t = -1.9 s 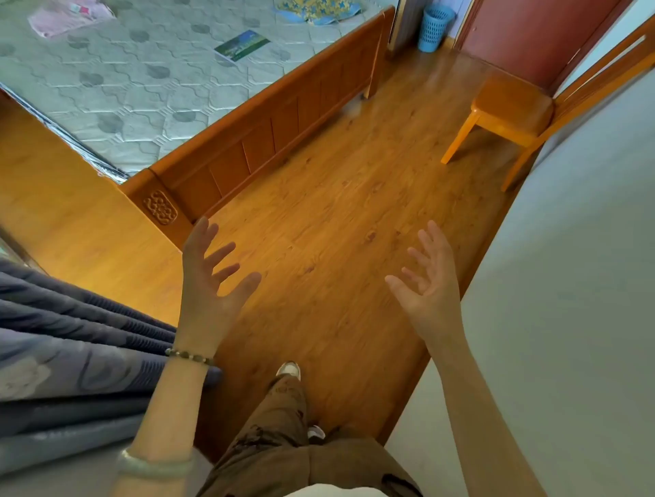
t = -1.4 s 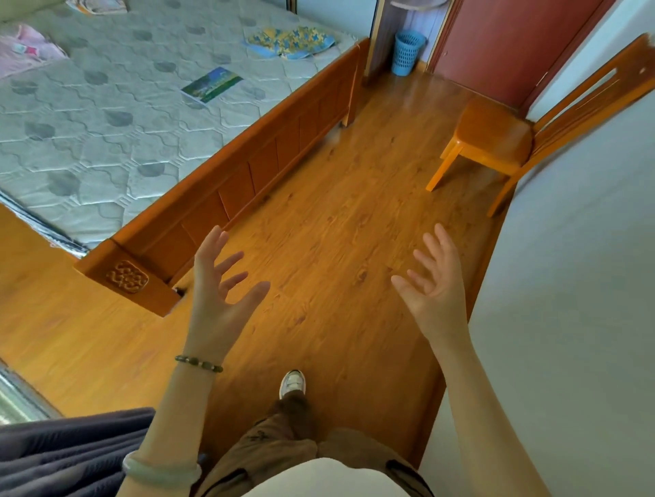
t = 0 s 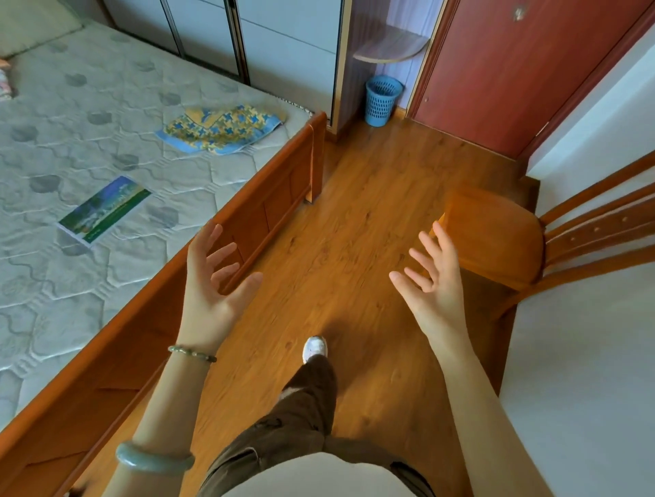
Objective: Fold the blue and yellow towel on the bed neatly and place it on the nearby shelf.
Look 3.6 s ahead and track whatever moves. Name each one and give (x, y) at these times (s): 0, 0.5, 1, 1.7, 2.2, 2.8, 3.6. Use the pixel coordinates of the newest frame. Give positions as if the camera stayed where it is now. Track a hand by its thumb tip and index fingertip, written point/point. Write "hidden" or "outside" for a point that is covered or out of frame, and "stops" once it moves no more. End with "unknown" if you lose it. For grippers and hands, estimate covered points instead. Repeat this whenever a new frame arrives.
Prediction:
left hand: (264, 274)/(217, 218) (289, 116)/(257, 72) (301, 40)/(264, 25) (234, 10)/outside (201, 12)/(173, 3) (232, 122)/(218, 121) (208, 136)/(207, 139)
right hand: (386, 270)/(431, 224) (372, 119)/(400, 84) (359, 41)/(371, 11) (277, 9)/outside (230, 4)/outside (259, 103)/(251, 99) (264, 109)/(263, 111)

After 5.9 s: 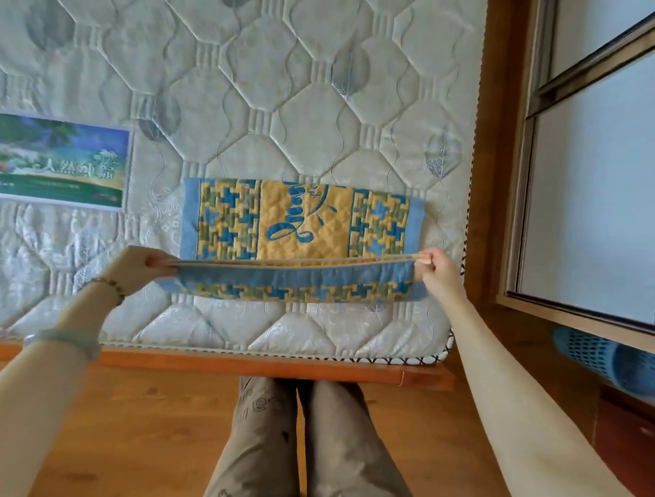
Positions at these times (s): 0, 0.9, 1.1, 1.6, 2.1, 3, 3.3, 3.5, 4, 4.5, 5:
blue and yellow patterned towel: (303, 244) (296, 219) (298, 222) (298, 224) (298, 221) (299, 224) (297, 222) (301, 225) (303, 225) (313, 220) (341, 222)
left hand: (172, 270)/(175, 262) (237, 191)/(212, 171) (298, 241)/(290, 213) (274, 191)/(275, 182) (279, 186)/(271, 166) (242, 228)/(220, 205) (209, 223)/(177, 204) (194, 214)/(174, 201) (189, 208)/(179, 217) (239, 200)/(228, 203) (307, 228)/(295, 201)
right hand: (420, 262)/(416, 258) (368, 196)/(377, 172) (297, 228)/(297, 202) (336, 200)/(340, 190) (341, 192)/(338, 180) (361, 225)/(374, 203) (346, 212)/(365, 192) (248, 205)/(262, 178) (242, 242)/(252, 220) (255, 221)/(256, 209) (326, 229)/(322, 221)

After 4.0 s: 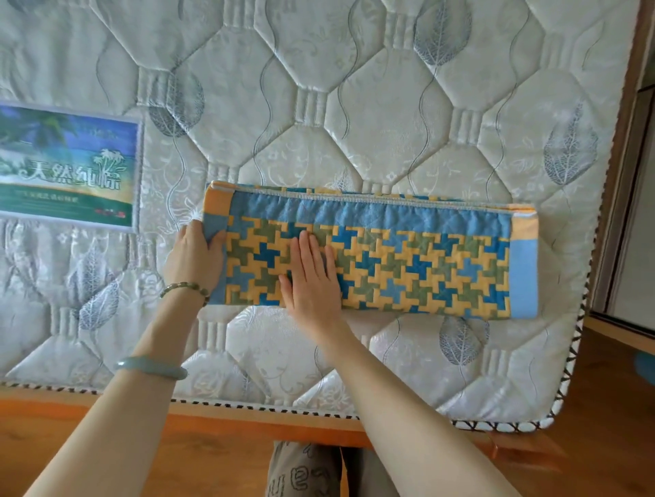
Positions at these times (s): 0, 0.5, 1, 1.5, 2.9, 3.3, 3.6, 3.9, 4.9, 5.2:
blue and yellow patterned towel: (368, 252) (394, 256) (424, 254) (418, 257) (424, 257) (388, 252) (366, 255) stops
left hand: (217, 228)/(205, 241) (294, 233)/(277, 239) (381, 265)/(363, 222) (365, 232)/(349, 193) (426, 288)/(408, 205) (341, 230)/(346, 225) (347, 228)/(326, 212) (320, 212)/(313, 210) (367, 260)/(343, 218) (356, 282)/(331, 242)
right hand: (286, 272)/(297, 242) (309, 253)/(307, 232) (401, 257)/(394, 246) (368, 240)/(381, 212) (515, 282)/(516, 280) (382, 271)/(397, 270) (320, 265)/(327, 252) (334, 282)/(345, 252) (381, 242)/(406, 206) (372, 268)/(397, 236)

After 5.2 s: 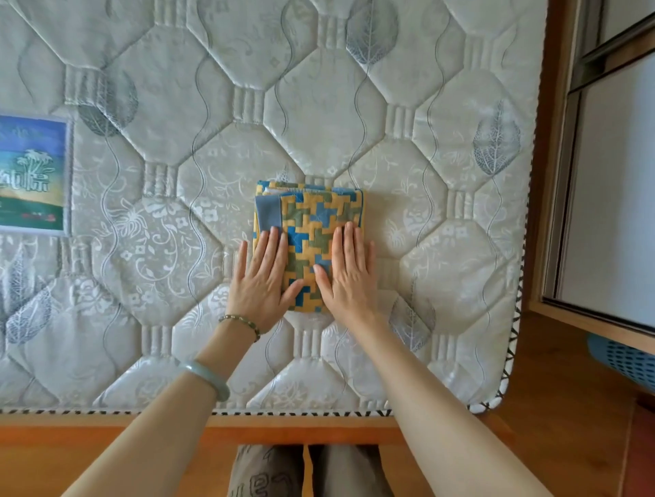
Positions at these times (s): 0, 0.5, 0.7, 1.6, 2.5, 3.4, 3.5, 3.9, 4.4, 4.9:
blue and yellow patterned towel: (308, 246) (309, 256) (311, 278) hidden hidden hidden hidden hidden hidden hidden
left hand: (301, 276)/(277, 237) (276, 250)/(260, 236) (269, 263)/(254, 265) unknown
right hand: (317, 261)/(341, 228) (344, 247)/(344, 249) (352, 260)/(356, 270) unknown

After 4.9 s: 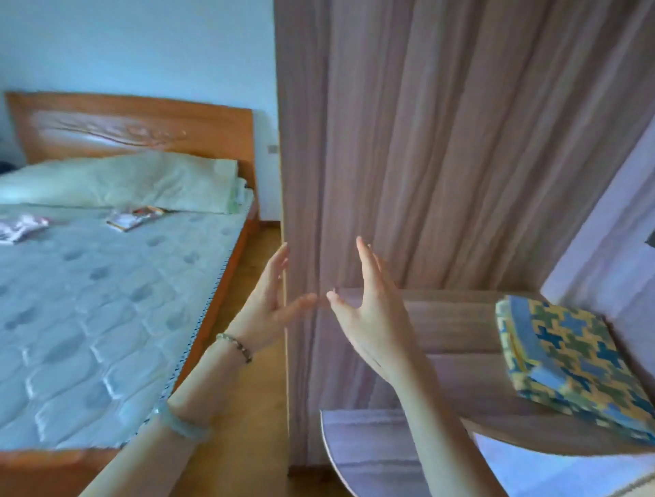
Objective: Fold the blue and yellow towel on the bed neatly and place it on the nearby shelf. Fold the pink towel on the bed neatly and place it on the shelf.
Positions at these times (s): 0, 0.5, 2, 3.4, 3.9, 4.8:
left hand: (320, 295)/(290, 243) outside unknown
right hand: (327, 290)/(356, 236) outside outside outside outside outside

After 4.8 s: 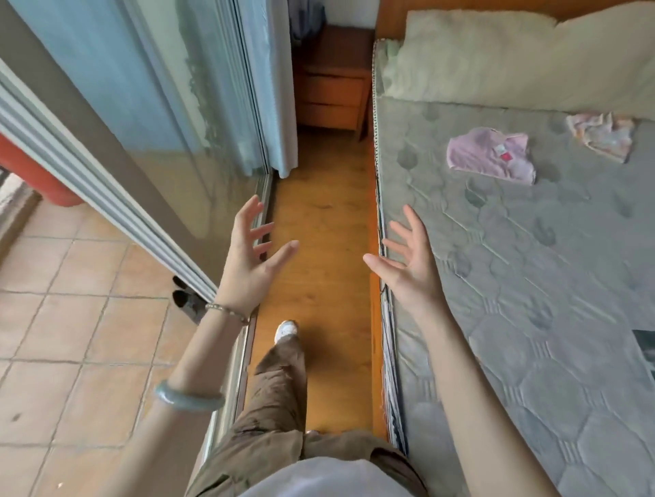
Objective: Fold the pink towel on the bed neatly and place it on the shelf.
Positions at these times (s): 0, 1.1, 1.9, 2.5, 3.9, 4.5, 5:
pink towel: (492, 156) (492, 156) (492, 156) (492, 156) (512, 107) (518, 82) (510, 91)
left hand: (298, 241)/(260, 195) outside (505, 13)/(517, 16) (455, 121)/(465, 120) (513, 60)/(517, 59) (516, 29)/(523, 32) (531, 24)/(527, 25)
right hand: (366, 256)/(404, 206) (445, 20)/(479, 7) (515, 36)/(552, 35) (463, 137)/(477, 142) (555, 94)/(560, 94) (571, 55)/(578, 56) (579, 79)/(579, 80)

